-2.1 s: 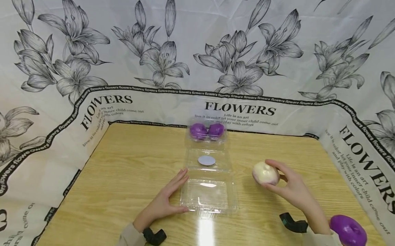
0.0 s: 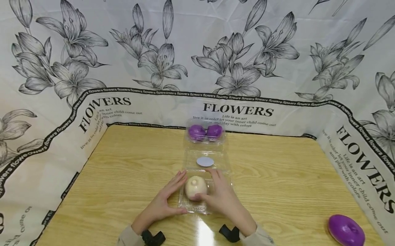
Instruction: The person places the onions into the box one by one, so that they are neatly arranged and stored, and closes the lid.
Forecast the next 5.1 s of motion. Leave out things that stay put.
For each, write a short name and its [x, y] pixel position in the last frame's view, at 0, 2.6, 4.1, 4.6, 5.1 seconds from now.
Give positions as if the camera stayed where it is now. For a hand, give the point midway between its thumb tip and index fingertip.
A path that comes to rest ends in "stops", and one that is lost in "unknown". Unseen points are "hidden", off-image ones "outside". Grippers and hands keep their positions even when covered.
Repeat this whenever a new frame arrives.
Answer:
purple onion: [346, 230] hidden [269, 166] [244, 167] [225, 184]

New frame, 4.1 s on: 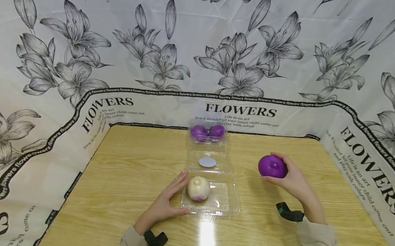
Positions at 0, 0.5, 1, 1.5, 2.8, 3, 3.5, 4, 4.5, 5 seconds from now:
purple onion: [272, 167] [247, 168] [228, 185] [221, 193] stops
right hand: [272, 164] [248, 167] [229, 183] [222, 192] [239, 163] [237, 165] [236, 166] [236, 168] [237, 169] [241, 153]

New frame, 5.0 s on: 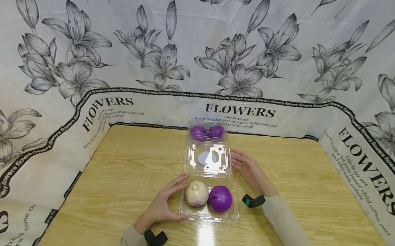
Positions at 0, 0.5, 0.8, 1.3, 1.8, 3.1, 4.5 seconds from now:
cream-white onion: [197, 193] [197, 193] [197, 193] [197, 193] [197, 193] [197, 193] [199, 184]
purple onion: [220, 198] [220, 198] [220, 198] [220, 198] [220, 198] [220, 198] [221, 188]
left hand: [195, 200] [196, 194] [195, 193] [195, 193] [189, 189] [189, 205] [194, 187]
right hand: [240, 153] [239, 141] [242, 151] [246, 180] [241, 186] [238, 210] [234, 189]

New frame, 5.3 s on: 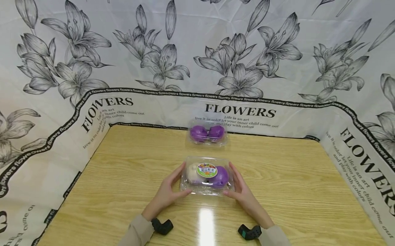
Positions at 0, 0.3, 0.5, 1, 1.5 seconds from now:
cream-white onion: [197, 174] [198, 168] [198, 164] [198, 160] [198, 160]
purple onion: [218, 177] [218, 171] [218, 167] [217, 163] [217, 162]
clear plastic clamshell box with oval label: [207, 176] [208, 171] [208, 167] [208, 163] [207, 162]
left hand: [194, 176] [194, 171] [194, 166] stops
right hand: [233, 176] [233, 171] [232, 167] stops

